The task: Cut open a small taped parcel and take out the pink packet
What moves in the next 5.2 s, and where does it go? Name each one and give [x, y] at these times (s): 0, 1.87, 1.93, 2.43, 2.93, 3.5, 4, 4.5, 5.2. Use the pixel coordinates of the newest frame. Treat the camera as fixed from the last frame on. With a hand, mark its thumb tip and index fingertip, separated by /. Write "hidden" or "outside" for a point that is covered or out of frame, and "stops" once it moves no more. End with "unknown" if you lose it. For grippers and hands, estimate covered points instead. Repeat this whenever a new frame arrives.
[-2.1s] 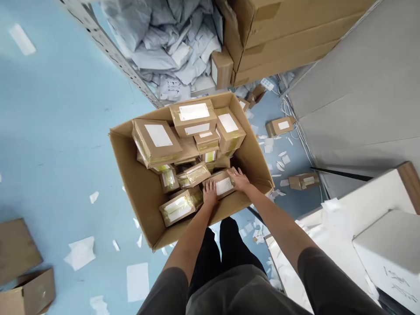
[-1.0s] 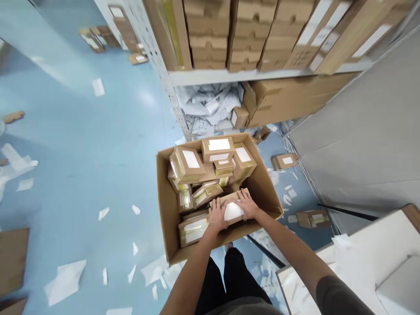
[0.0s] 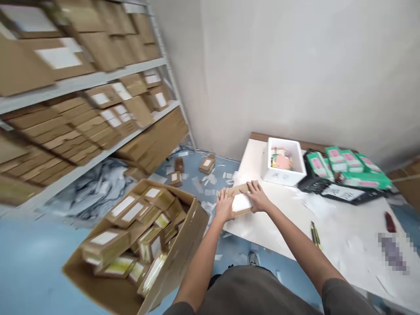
small taped cardboard parcel: [240, 200] [283, 189] [284, 190] [283, 198] [279, 190] [285, 193] [288, 192] [287, 198] [284, 198]
right hand: [254, 210]/[241, 188] [287, 201]/[293, 190] [287, 205]/[293, 192] [293, 190]/[301, 182] [284, 212]/[286, 196] [298, 191]/[300, 183] [296, 202]/[299, 189] [299, 204]/[301, 194] [313, 232]/[314, 228]

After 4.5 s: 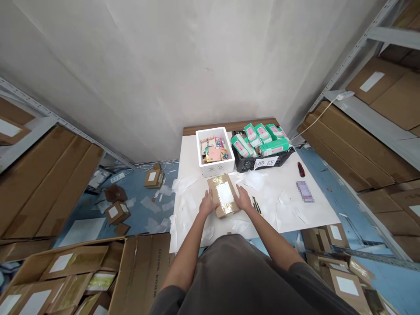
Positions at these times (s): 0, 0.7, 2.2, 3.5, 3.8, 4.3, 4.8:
yellow and black utility knife: [256, 206] [256, 205] [221, 186] [229, 220] [235, 226] [250, 209] [250, 197]
left hand: [220, 205]/[211, 188] [219, 208]/[214, 186] [216, 210]/[215, 186] [220, 212]/[221, 187] [219, 212]/[219, 187] [228, 212]/[216, 196] [230, 220]/[238, 207]
right hand: [235, 195]/[236, 185] [256, 210]/[257, 205] [219, 193]/[220, 182] [228, 232]/[228, 220] [235, 230]/[232, 220] [238, 214]/[253, 203] [242, 206]/[249, 191]

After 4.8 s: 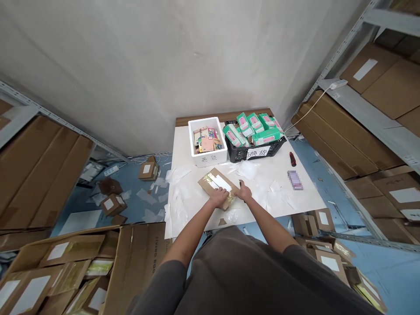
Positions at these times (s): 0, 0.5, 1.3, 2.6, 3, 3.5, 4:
yellow and black utility knife: [241, 186] [242, 187] [241, 198] [240, 200] [241, 197] [240, 194] [243, 209]
right hand: [233, 195]/[241, 181] [235, 193]/[241, 179] [242, 200]/[239, 197] [242, 203]/[239, 201] [241, 200]/[241, 200] [238, 199]/[243, 198] [238, 202]/[240, 210]

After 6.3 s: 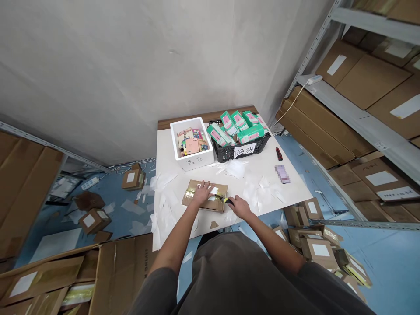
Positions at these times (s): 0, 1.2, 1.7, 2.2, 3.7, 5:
small taped cardboard parcel: [205, 195] [212, 202] [216, 198] [205, 206] stops
yellow and black utility knife: [230, 202] [231, 185] [236, 207] [227, 188] [236, 207] [240, 200]
left hand: [212, 194]/[215, 185] [211, 202]/[202, 195] [210, 220]/[220, 206] [219, 221]/[216, 202] [218, 211]/[217, 185] [216, 203]/[218, 190]
right hand: [229, 204]/[229, 200] [223, 187]/[230, 184] [229, 208]/[233, 204] [222, 191]/[224, 190] [234, 208]/[238, 212] [238, 200]/[239, 200]

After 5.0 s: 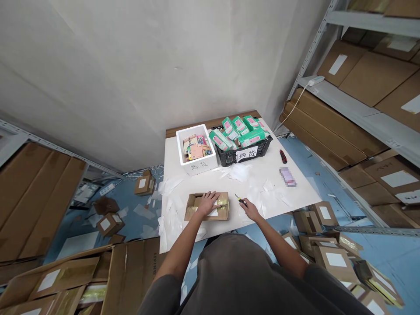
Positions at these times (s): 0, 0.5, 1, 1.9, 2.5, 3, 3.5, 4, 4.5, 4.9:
small taped cardboard parcel: [207, 207] [208, 205] [210, 205] [211, 205] [211, 202] [202, 209] [193, 196] [200, 196] stops
yellow and black utility knife: [243, 202] [235, 202] [235, 201] [235, 190] [228, 203] [221, 215] [204, 208] [202, 188] [197, 186] [197, 186]
left hand: [219, 205]/[221, 193] [210, 204]/[209, 190] [203, 197]/[208, 190] [211, 210]/[205, 196] [208, 209]/[196, 203] unknown
right hand: [240, 203]/[241, 203] [227, 206]/[233, 202] [228, 203]/[233, 200] [226, 192]/[234, 190] unknown

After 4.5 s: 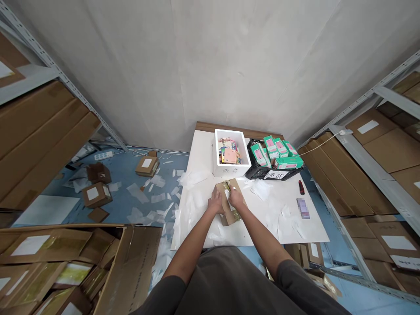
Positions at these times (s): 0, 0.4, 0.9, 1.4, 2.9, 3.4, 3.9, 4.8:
small taped cardboard parcel: [229, 201] [229, 201] [230, 201] [230, 202] [233, 202] [229, 201] [227, 203] [229, 211]
yellow and black utility knife: [230, 190] [230, 190] [229, 190] [228, 191] [249, 226] [249, 212] [250, 201] [254, 216]
left hand: [225, 216]/[222, 192] [227, 217]/[222, 192] [226, 217]/[221, 192] [227, 217]/[223, 192] [227, 217]/[222, 192] [225, 222]/[217, 196] [233, 224]/[235, 206] [237, 231]/[239, 212]
right hand: [227, 194]/[229, 185] [232, 196]/[230, 186] [230, 197]/[230, 185] [229, 198]/[230, 184] [253, 233]/[246, 223] unknown

